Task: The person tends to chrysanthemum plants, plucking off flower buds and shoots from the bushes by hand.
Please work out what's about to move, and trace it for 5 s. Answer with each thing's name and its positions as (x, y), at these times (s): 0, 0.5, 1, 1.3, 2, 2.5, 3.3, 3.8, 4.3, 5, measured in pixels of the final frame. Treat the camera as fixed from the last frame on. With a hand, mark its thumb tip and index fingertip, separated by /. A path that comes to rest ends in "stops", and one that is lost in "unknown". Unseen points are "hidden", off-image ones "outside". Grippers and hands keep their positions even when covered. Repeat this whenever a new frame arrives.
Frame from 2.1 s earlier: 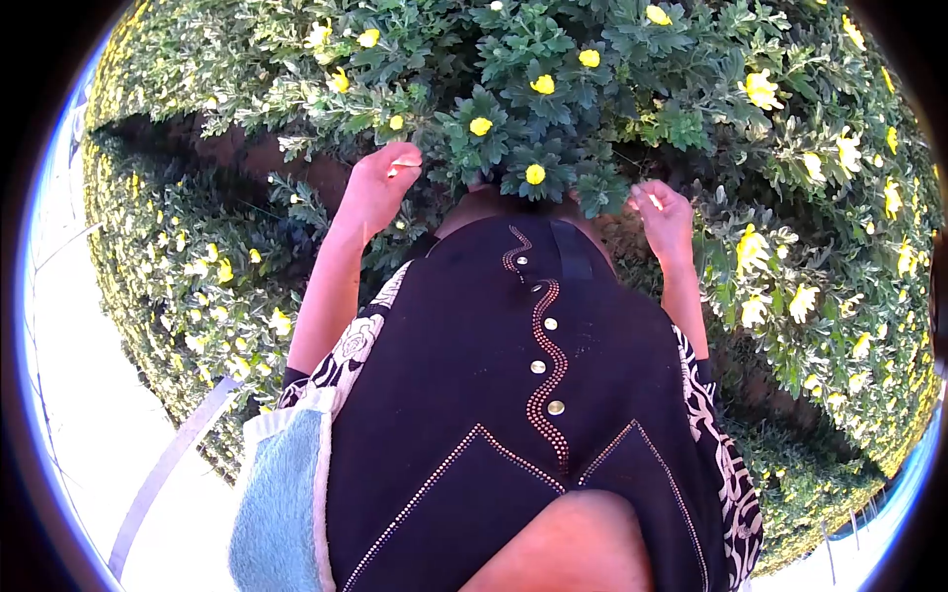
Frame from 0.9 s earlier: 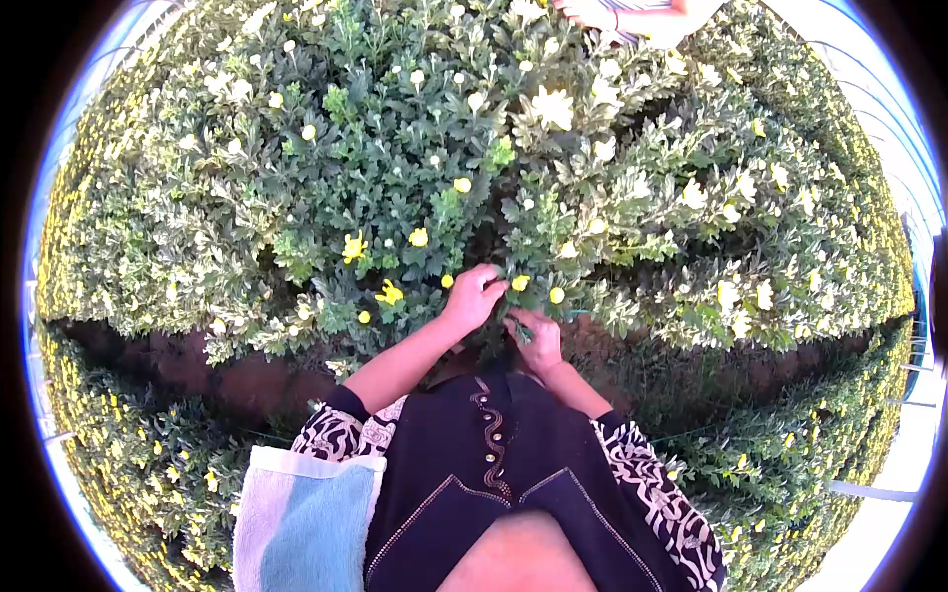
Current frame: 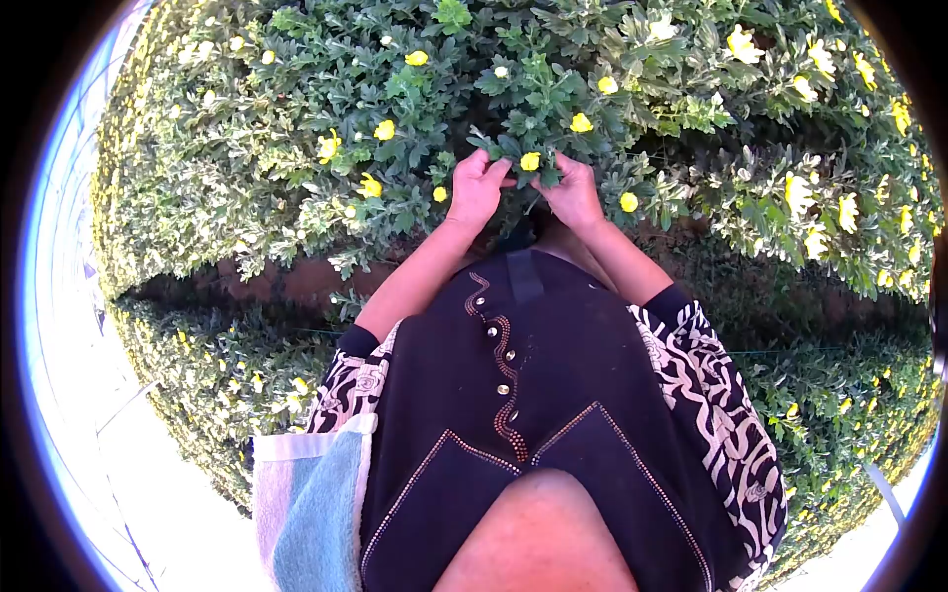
thin leafy sprig: (504, 160) (484, 145) (544, 176) (597, 202) (665, 291) hidden hidden hidden hidden hidden
light green leafy shoot: (452, 13) (452, 13) (452, 13) (452, 13) outside (428, 14) (500, 31) (502, 42) (519, 41) (559, 42)
left hand: (503, 161)/(506, 154) (472, 126)/(477, 126) (496, 189)/(503, 174) (474, 119)/(473, 99) (453, 6)/(449, 5) (454, 21)/(457, 19) (493, 53)/(492, 44) (481, 72)/(477, 63) (427, 144)/(438, 131) (332, 227)/(338, 212)
right hand: (535, 177)/(531, 153) (543, 201)/(532, 172) (517, 175)/(513, 168) (582, 181)/(577, 182) (676, 281)/(671, 285) (650, 275)/(659, 262) (508, 52)/(515, 24) (514, 48)/(522, 42) outside outside

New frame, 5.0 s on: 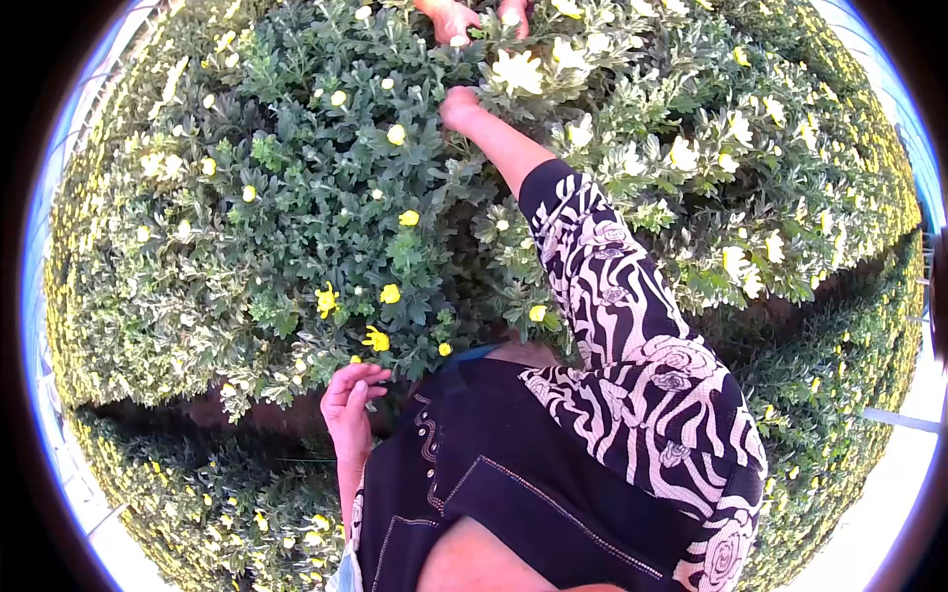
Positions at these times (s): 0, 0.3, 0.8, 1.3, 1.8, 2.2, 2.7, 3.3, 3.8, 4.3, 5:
light green leafy shoot: (566, 210) (600, 223) hidden hidden hidden hidden hidden hidden hidden hidden hidden
small green shoot: hidden hidden (451, 327) (438, 344) (443, 334) (447, 325) (480, 333) (477, 283) (470, 276) hidden hidden
bunch of bud stems and shoots: hidden hidden hidden hidden hidden hidden hidden (381, 287) (375, 306) (382, 323) (405, 311)
left hand: (361, 381)/(364, 366) (381, 390)/(384, 375) (417, 408)/(423, 402) (443, 377)/(434, 354) (448, 380)/(444, 370) (438, 374)/(440, 363) (432, 328)/(429, 321) (400, 305)/(396, 296) (404, 316)/(400, 310) (411, 340)/(408, 331) (407, 340)/(417, 322)
right hand: (444, 120)/(447, 118) (584, 225)/(574, 224) (593, 379)/(589, 369) (449, 344)/(437, 339) (476, 298)/(478, 291) (423, 355)/(418, 321) (437, 328)/(435, 317) (454, 276)/(448, 268) (452, 270)/(452, 273) (493, 252)/(494, 251) (419, 285)/(416, 260)

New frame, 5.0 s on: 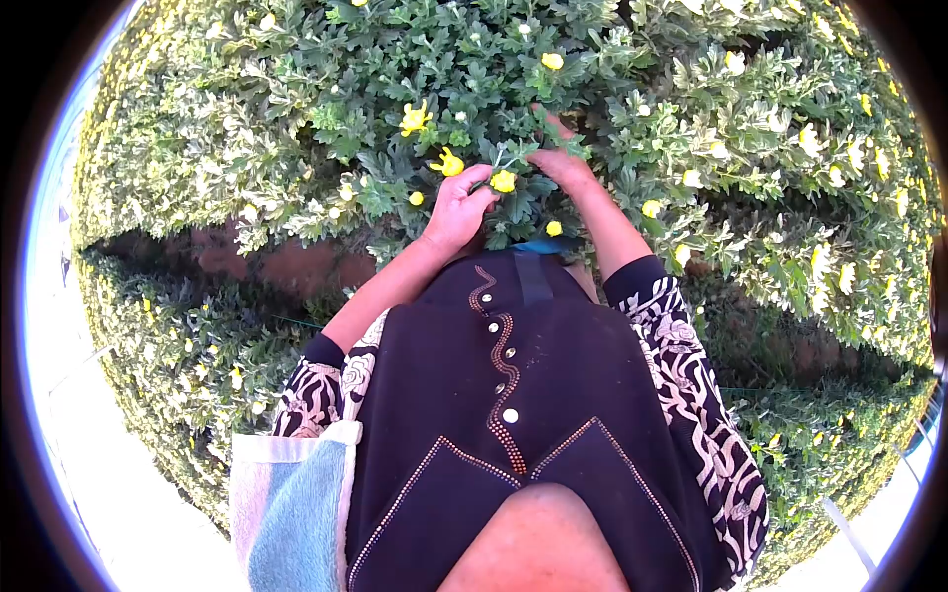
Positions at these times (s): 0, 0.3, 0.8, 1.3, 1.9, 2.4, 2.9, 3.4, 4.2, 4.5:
green shoot tip: (572, 147) (563, 142) (565, 174) (567, 214) (641, 303) (638, 298) (627, 308) hidden hidden hidden
bunch of bud stems and shoots: (502, 160) (501, 123) (500, 63) (537, 76) hidden hidden hidden (467, 68) (342, 274) (338, 250)
left hand: (492, 192)/(511, 176) (491, 155)/(502, 152) (508, 78)/(517, 80) (544, 106)/(540, 100) (560, 74)/(562, 68) (557, 90)/(556, 81) (539, 96)/(547, 99) (482, 104)/(486, 101) (368, 295)/(371, 290) (356, 275)/(358, 273)
right hand: (518, 147)/(522, 122) (560, 156)/(565, 138) (590, 244)/(595, 244) (561, 236)/(571, 240) (630, 304)/(631, 312) (630, 306)/(638, 311) (632, 323)/(645, 304) (632, 232)/(633, 216) (643, 160)/(652, 162) (663, 184)/(668, 183)

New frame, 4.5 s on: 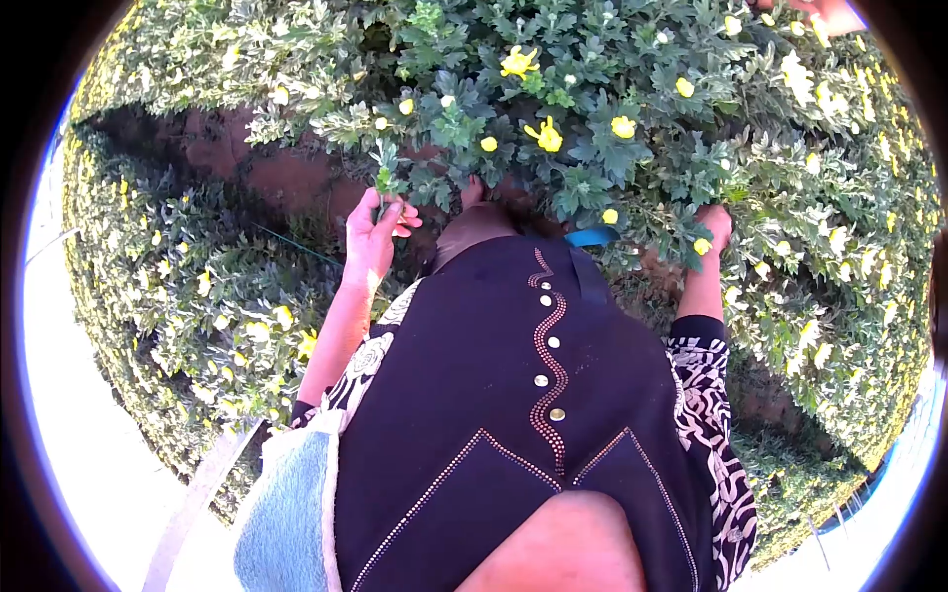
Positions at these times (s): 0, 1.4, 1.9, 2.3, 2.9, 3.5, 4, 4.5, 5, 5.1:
bunch of bud stems and shoots: (387, 169) (479, 118) (492, 99) (510, 87) (542, 67) (532, 76) (522, 92) (505, 71) (381, 81) (352, 81)
left hand: (398, 203)/(400, 202) (489, 148)/(501, 140) (504, 113)/(503, 113) (464, 108)/(459, 105) (560, 88)/(561, 73) (553, 91)/(553, 94) (534, 109)/(533, 107) (532, 94)/(533, 95) (423, 99)/(417, 95) (400, 97)/(395, 88)
right hand: (698, 215)/(702, 216) (506, 166)/(519, 144) (538, 164)/(541, 151) (560, 172)/(558, 163) (577, 107)/(608, 86) (574, 119)/(588, 98) (602, 120)/(618, 97) (568, 74)/(577, 59) (579, 89)/(579, 93) (578, 92)/(577, 97)

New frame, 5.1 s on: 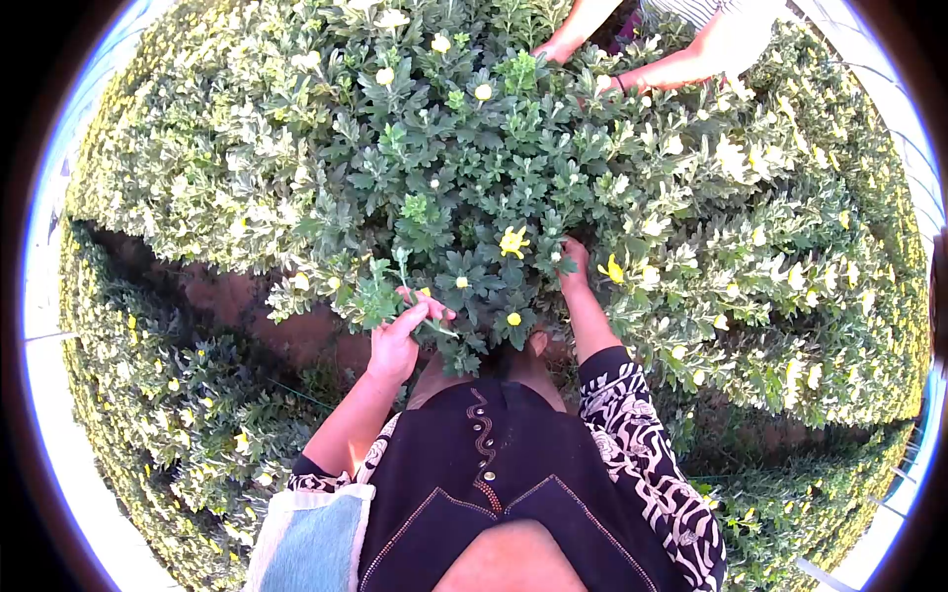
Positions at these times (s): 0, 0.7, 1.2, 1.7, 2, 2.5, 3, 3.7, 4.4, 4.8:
bunch of bud stems and shoots: (382, 295) (316, 244) (313, 278) (330, 287) (353, 256) (371, 217) (400, 212) (407, 219) (403, 187) (419, 198)
short leafy shoot: hidden hidden (563, 275) (555, 300) (568, 395) hidden hidden hidden hidden hidden
left hand: (424, 307)/(419, 300) (340, 261)/(345, 266) (333, 295)/(341, 299) (359, 301)/(358, 298) (379, 275)/(379, 274) (392, 239)/(397, 233) (413, 239)/(415, 231) (414, 232)/(423, 230) (416, 214)/(414, 205) (435, 219)/(433, 209)
right hand: (551, 240)/(550, 245) (557, 280)/(560, 281) (546, 300)/(556, 300) (547, 326)/(552, 327) (561, 415)/(569, 409) (471, 283)/(474, 264) (422, 253)/(425, 240) (428, 265)/(430, 252) (431, 273)/(431, 246) (439, 226)/(438, 209)

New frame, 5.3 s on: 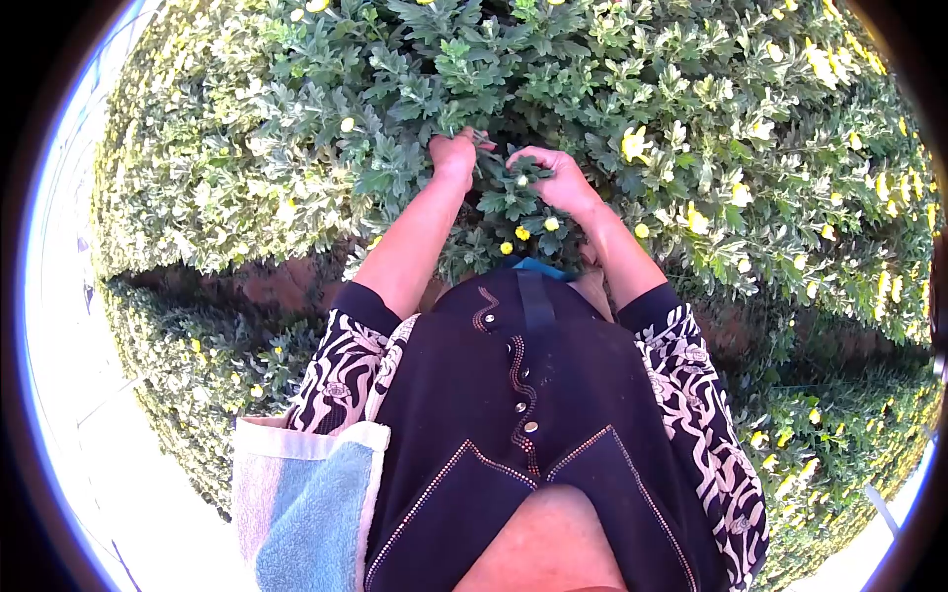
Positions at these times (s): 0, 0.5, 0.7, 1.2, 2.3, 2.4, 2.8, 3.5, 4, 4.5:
bunch of bud stems and shoots: (456, 118) (452, 80) (466, 88) (437, 106) hidden hidden hidden hidden hidden hidden
left hand: (475, 125)/(468, 127) (478, 93)/(472, 92) (484, 105)/(482, 98) (459, 124)/(453, 123) (404, 345)/(393, 342) (405, 346)/(394, 342) (408, 347)/(399, 343) (411, 362)/(403, 358) (410, 372)/(404, 368) (399, 365)/(393, 359)
right hand: (519, 176)/(511, 152) (488, 117)/(483, 99) (491, 117)/(488, 106) (524, 132)/(521, 112) (579, 121)/(624, 113) (580, 133)/(609, 123) (632, 78)/(630, 105) (552, 99)/(602, 48) (530, 102)/(538, 70) (541, 119)/(540, 89)

